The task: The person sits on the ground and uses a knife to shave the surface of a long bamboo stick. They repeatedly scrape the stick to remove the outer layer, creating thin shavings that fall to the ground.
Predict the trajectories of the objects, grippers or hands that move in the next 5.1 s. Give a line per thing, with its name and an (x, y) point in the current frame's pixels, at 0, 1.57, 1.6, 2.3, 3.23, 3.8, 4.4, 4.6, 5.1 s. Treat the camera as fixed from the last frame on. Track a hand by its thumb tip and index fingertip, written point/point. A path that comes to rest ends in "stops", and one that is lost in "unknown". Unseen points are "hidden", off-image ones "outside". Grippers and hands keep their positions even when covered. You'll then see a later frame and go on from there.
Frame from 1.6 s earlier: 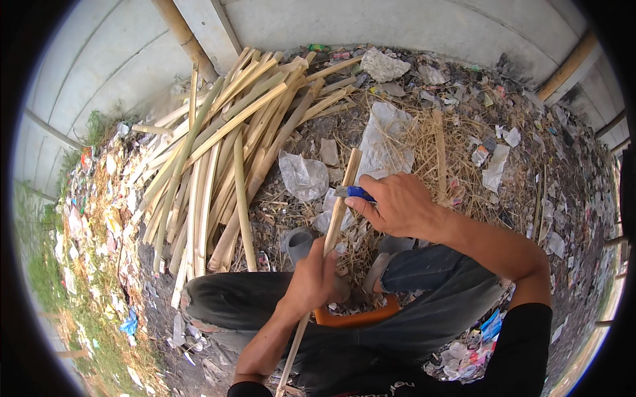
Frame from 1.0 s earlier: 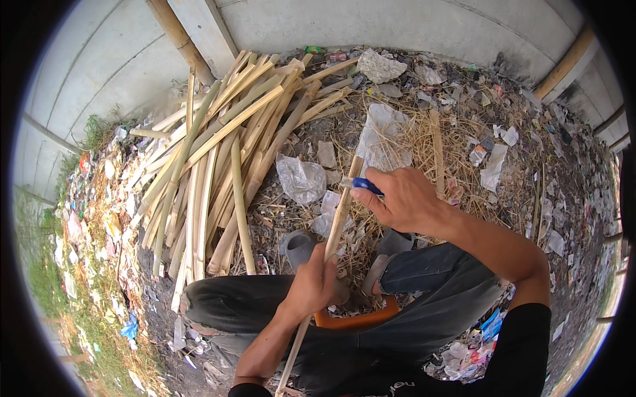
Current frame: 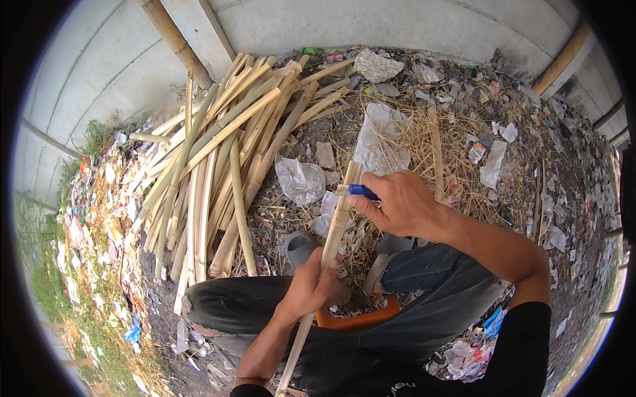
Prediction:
blue utility knife: (362, 191) (353, 208) (354, 203) (352, 216) (347, 215) (398, 126) (351, 214) (345, 221) (357, 197)
left hand: (333, 262)/(337, 257) (329, 258)/(315, 225) (327, 257)/(313, 225) (329, 263)/(312, 232) (323, 262)/(306, 231) (327, 269)/(314, 235) stops
right hand: (355, 200)/(372, 193) (347, 215)/(367, 208) (347, 212)/(367, 205) (344, 226)/(364, 220) (345, 226)/(361, 217) (390, 130)/(401, 131) (346, 220)/(341, 210) (347, 224)/(343, 209) (350, 194)/(359, 178)

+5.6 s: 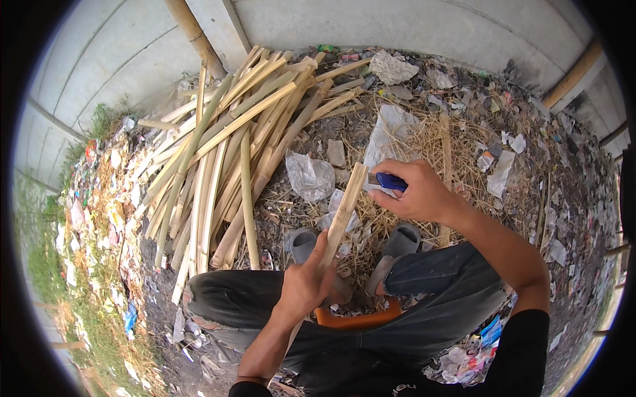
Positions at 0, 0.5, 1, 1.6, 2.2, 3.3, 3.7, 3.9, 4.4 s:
blue utility knife: (391, 182) (371, 193) (374, 196) (437, 99) (359, 215) (400, 147) (361, 213) (362, 186) (362, 213)
right hand: (376, 193)/(379, 178) (368, 194)/(370, 182) (369, 205)/(385, 202) (416, 108)/(428, 123) (354, 224)/(371, 218) (384, 152)/(389, 143) (357, 216)/(376, 211) (362, 186)/(382, 183) (362, 216)/(377, 210)

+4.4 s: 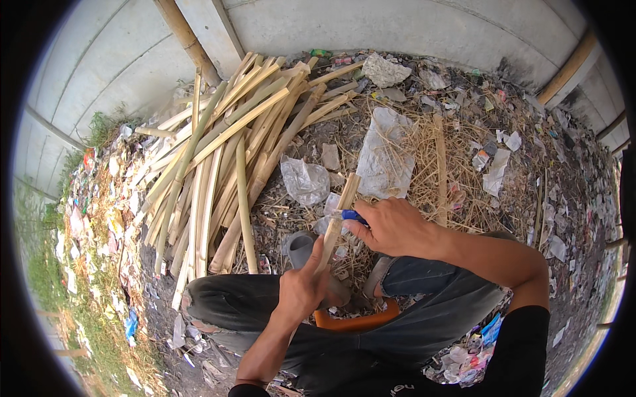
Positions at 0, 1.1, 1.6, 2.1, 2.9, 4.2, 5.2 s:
blue utility knife: (353, 216) (365, 171) (348, 216) (404, 145) (393, 150) (359, 194) (351, 222)
left hand: (325, 271)/(317, 238) (322, 271)/(316, 239) (320, 268)/(307, 237) (326, 273)/(314, 240) (324, 274)/(315, 241) (326, 269)/(330, 259) (327, 267)/(329, 257)
right hand: (353, 219)/(368, 213) (359, 175)/(375, 181) (344, 225)/(364, 212) (395, 150)/(409, 156) (380, 152)/(394, 161) (354, 198)/(371, 207) (343, 227)/(358, 230)

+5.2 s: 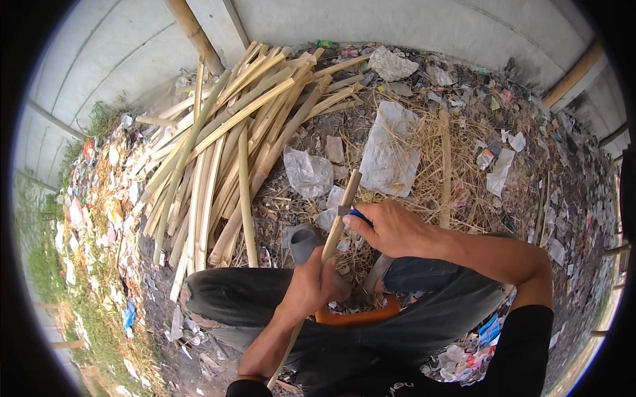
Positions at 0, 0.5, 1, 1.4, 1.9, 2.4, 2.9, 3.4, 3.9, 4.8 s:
long split bamboo stick: (324, 261) (325, 259) (325, 260) (325, 258) (325, 260) (326, 258) (341, 253) (328, 245) stops
blue utility knife: (358, 215) (358, 220) (362, 207) (361, 201) (353, 233) (375, 170) (398, 150) (352, 224) (346, 233) (349, 211)
left hand: (331, 261)/(333, 251) (332, 261)/(334, 252) (335, 259)/(326, 231) (334, 255)/(328, 229) (333, 257)/(327, 230) (328, 255)/(325, 232) (350, 269)/(337, 231) (330, 260)/(326, 233) (326, 259)/(327, 234) (324, 252)/(330, 234)
right hand: (349, 220)/(364, 224) (345, 229)/(355, 226) (350, 214)/(365, 214) (350, 203)/(371, 214) (342, 232)/(365, 239) (357, 179)/(373, 190) (377, 150)/(386, 166) (348, 229)/(370, 220) (342, 235)/(366, 222) (343, 213)/(363, 204)

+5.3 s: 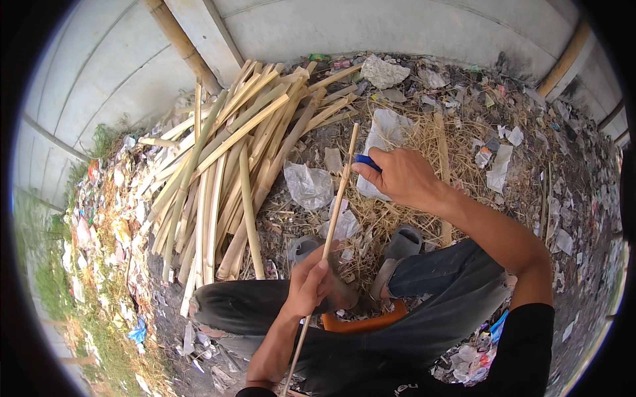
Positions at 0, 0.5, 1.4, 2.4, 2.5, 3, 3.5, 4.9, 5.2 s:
long split bamboo stick: (326, 252) (333, 255) (318, 267) (333, 273) (328, 269) stops
blue utility knife: (367, 162) (411, 114) (410, 190) (404, 113) (381, 164) (370, 154) (358, 220) (373, 197) (363, 211)
left hand: (323, 259)/(335, 244) (330, 271)/(337, 250) (326, 266)/(325, 239) (336, 275)/(329, 243) (332, 272)/(324, 239) (332, 270)/(319, 236) (330, 272)/(317, 238) stops
right hand: (355, 170)/(377, 167) (396, 112)/(413, 128) (407, 196)/(417, 189) (386, 119)/(402, 131) (373, 164)/(392, 169) (367, 163)/(390, 164) (351, 223)/(373, 217) (362, 199)/(375, 201) (356, 205)/(372, 205)

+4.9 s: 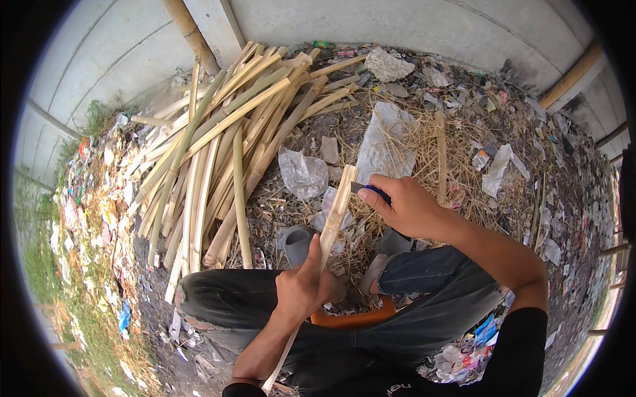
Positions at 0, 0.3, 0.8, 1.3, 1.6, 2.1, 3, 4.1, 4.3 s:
blue utility knife: (375, 192) (363, 205) (361, 204) (368, 192) (373, 185) (362, 193) hidden (351, 210) (353, 211)
left hand: (323, 271)/(312, 235) (324, 271)/(314, 234) (321, 270)/(311, 234) (324, 271)/(314, 234) (320, 270)/(312, 236) (323, 271)/(313, 239) (324, 271)/(322, 241) (323, 271)/(332, 242) (323, 271)/(332, 243)
right hand: (364, 193)/(376, 196) (356, 198)/(372, 200) (348, 212)/(362, 207) (350, 222)/(376, 228) (360, 196)/(379, 197) (355, 189)/(371, 196) (354, 241)/(383, 249) (349, 209)/(363, 207) (347, 217)/(354, 211)

